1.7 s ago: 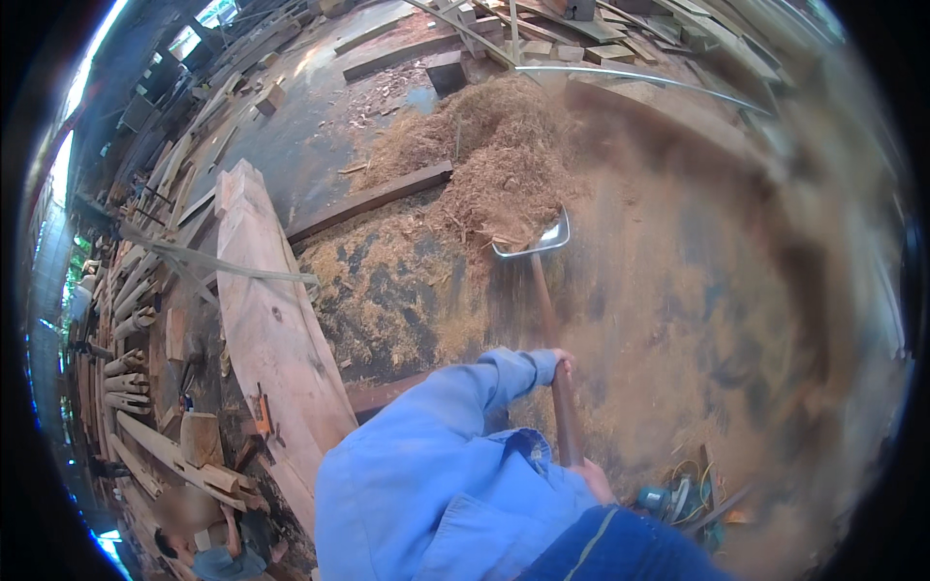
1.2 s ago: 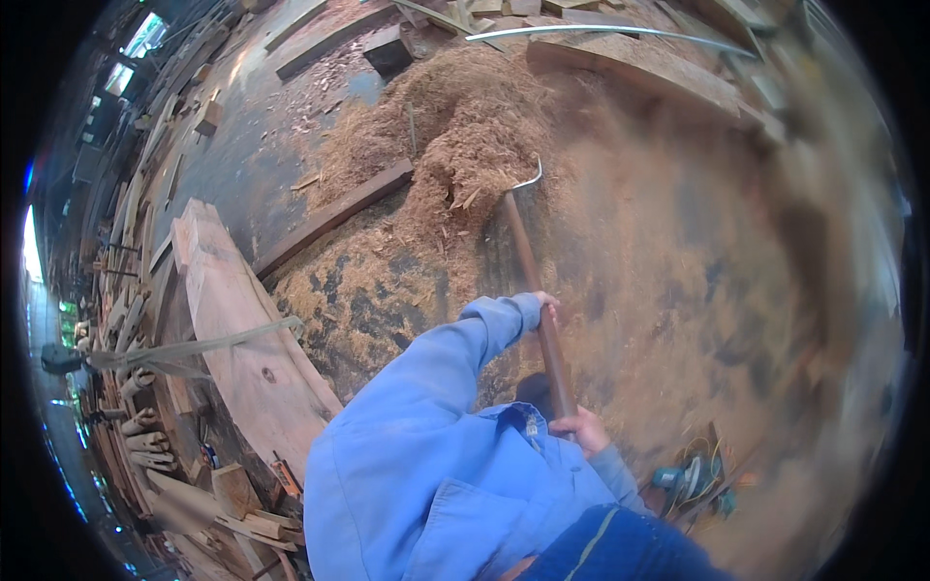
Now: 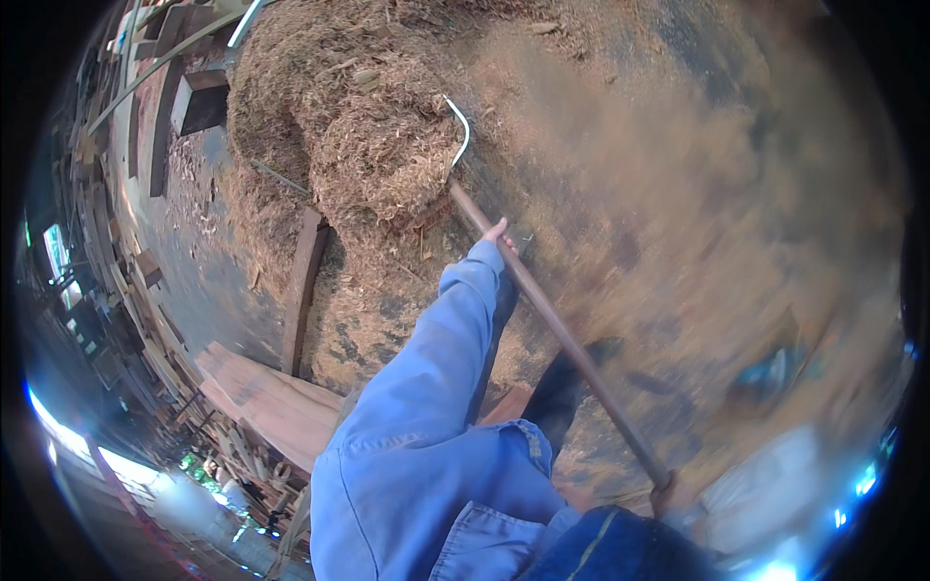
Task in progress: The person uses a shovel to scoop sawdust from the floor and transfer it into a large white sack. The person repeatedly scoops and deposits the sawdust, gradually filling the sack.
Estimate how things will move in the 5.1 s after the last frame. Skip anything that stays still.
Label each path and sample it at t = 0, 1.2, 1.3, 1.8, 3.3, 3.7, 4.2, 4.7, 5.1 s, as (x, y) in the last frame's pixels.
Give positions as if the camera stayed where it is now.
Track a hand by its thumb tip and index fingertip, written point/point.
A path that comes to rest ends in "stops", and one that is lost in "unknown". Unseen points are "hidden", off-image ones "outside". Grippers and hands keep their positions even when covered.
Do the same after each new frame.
metal scoop shovel with wooden handle: (523, 279) (583, 433) (590, 454) (601, 530) (660, 580) outside (659, 507) (447, 398) (195, 287)
left hand: (504, 222)/(502, 236) (556, 329)/(553, 340) (575, 349)/(572, 359) (632, 435)/(626, 440) (657, 552)/(658, 549) outside (622, 495)/(615, 491) (496, 399)/(494, 401) (287, 218)/(290, 229)
right hand: (660, 486)/(668, 477) (617, 519)/(624, 514) (610, 528)/(617, 525) outside (431, 469)/(437, 470) (461, 473)/(467, 472) (410, 492)/(416, 493) (493, 567)/(503, 567) outside

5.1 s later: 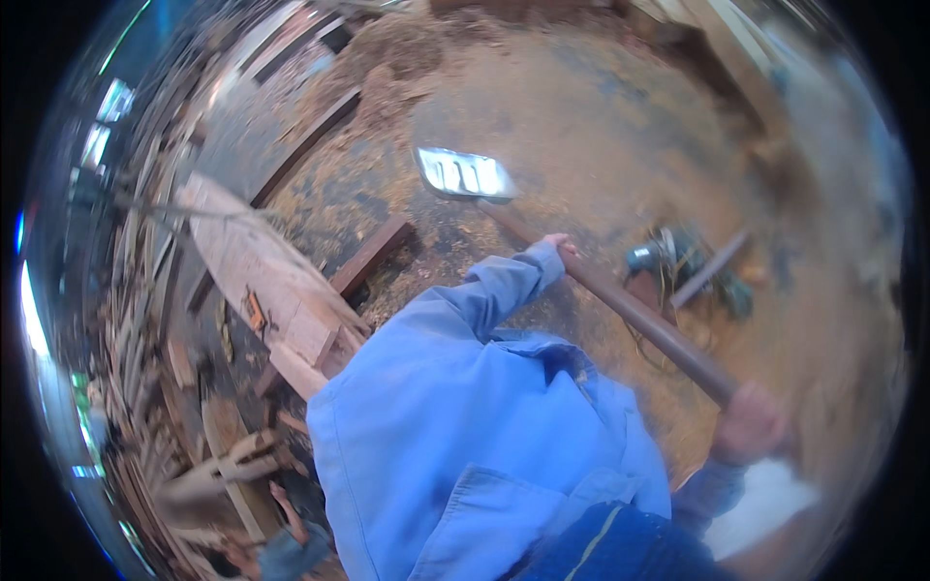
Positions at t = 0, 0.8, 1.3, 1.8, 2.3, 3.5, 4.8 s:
metal scoop shovel with wooden handle: (526, 235) (468, 165) (370, 99) (333, 64) (352, 41) (357, 45) (369, 76)
left hand: (567, 237)/(567, 245) (527, 199)/(525, 204) (420, 119)/(418, 124) (369, 88)/(365, 93) (391, 63)/(388, 67) (370, 74)/(367, 74) (380, 96)/(374, 96)
right hand: (748, 405)/(755, 386) (628, 241)/(623, 201) (418, 128)/(421, 128) (326, 88)/(334, 88) (371, 39)/(379, 47) (357, 68)/(371, 71) (363, 194)/(379, 186)

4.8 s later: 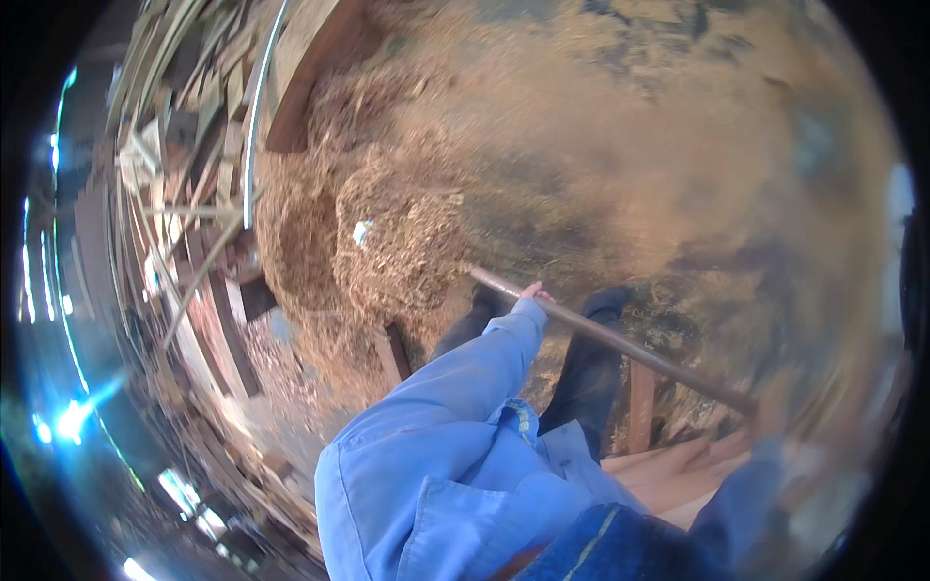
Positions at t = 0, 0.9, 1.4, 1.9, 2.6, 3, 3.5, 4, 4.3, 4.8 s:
metal scoop shovel with wooden handle: (511, 289) (669, 466) (560, 472) (446, 449) (541, 529) outside (772, 579) (555, 514) (411, 496) (329, 524)
left hand: (536, 280)/(535, 290) (632, 352)/(631, 348) (575, 361)/(574, 366) (484, 388)/(478, 390) (572, 479)/(568, 476) outside/(683, 580) outside (591, 512)/(586, 509) (467, 486)/(466, 486) (363, 460)/(371, 463)
right hand: (754, 418)/(761, 400) (716, 571)/(723, 568) outside (446, 543)/(448, 544) (399, 531)/(404, 536) (466, 567)/(476, 567) (542, 557)/(554, 552) outside outside outside

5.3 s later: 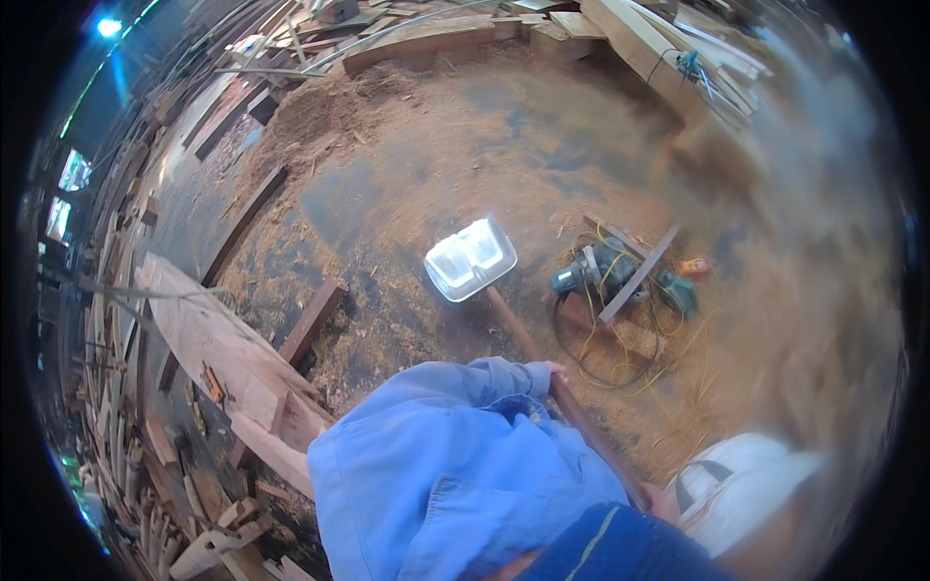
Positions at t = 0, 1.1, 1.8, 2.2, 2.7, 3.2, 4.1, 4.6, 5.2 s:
metal scoop shovel with wooden handle: (520, 334) (482, 137) (561, 69) (564, 48) (555, 41) (562, 29) (524, 16) (544, 23) outside
left hand: (565, 368)/(563, 374) (522, 195)/(520, 198) (589, 114)/(588, 119) (592, 84)/(591, 86) (569, 81)/(567, 83) (581, 67)/(583, 67) (555, 48)/(560, 54) (578, 54)/(577, 55) (517, 13)/(517, 14)
right hand: (627, 508)/(641, 488) (558, 168)/(575, 157) (615, 69)/(625, 72) (636, 44)/(641, 51) (650, 24)/(649, 25) (684, 13)/(683, 15) outside outside outside

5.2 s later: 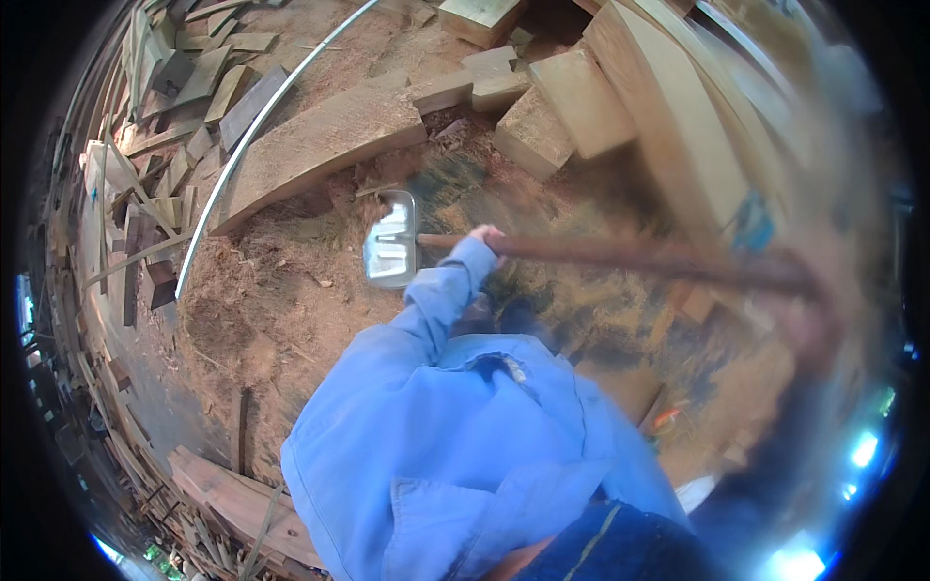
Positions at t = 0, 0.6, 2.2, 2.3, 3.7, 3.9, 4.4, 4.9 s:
metal scoop shovel with wooden handle: (509, 245) (291, 212) (314, 347) (313, 348) (310, 345) (306, 349) stops
left hand: (494, 224)/(495, 229) (262, 184)/(251, 192) (147, 378)/(157, 381) (146, 381)/(157, 384) (147, 376)/(160, 379) (144, 374)/(159, 378) (141, 382)/(155, 380) (147, 367)/(160, 370)
right hand: (769, 301)/(793, 243) (146, 128)/(140, 68) (442, 171)/(453, 165) (441, 167)/(451, 161) (430, 148)/(433, 143) (457, 130)/(462, 131) (474, 169)/(483, 162) (443, 162)/(459, 156)

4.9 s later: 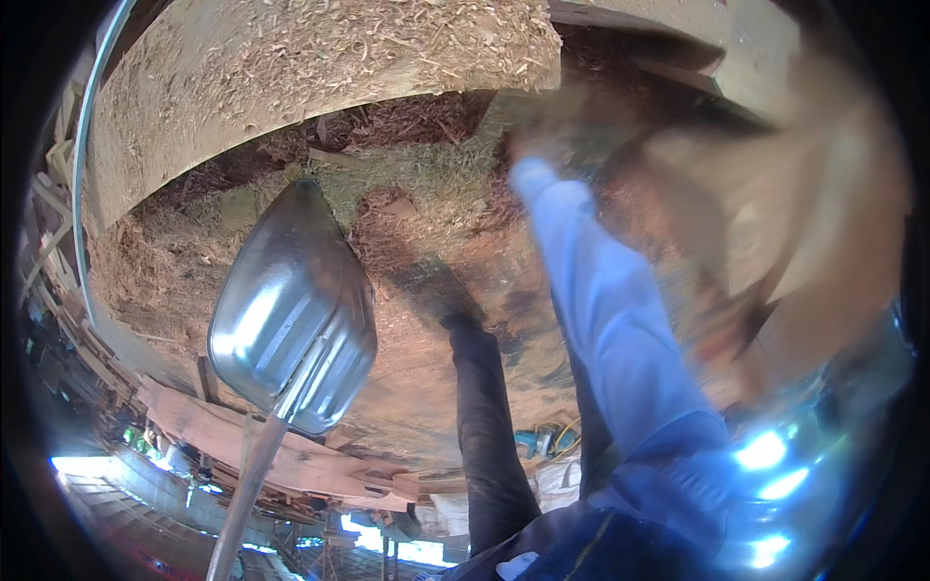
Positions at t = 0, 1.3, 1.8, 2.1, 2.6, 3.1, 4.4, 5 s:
metal scoop shovel with wooden handle: (272, 433) (300, 422) (205, 526) hidden outside (633, 519) (691, 410) (285, 459)
left hand: outside outside (155, 558)/(162, 555) unknown
right hand: (526, 115)/(558, 109) (336, 146)/(353, 128) (553, 354)/(553, 336) unknown

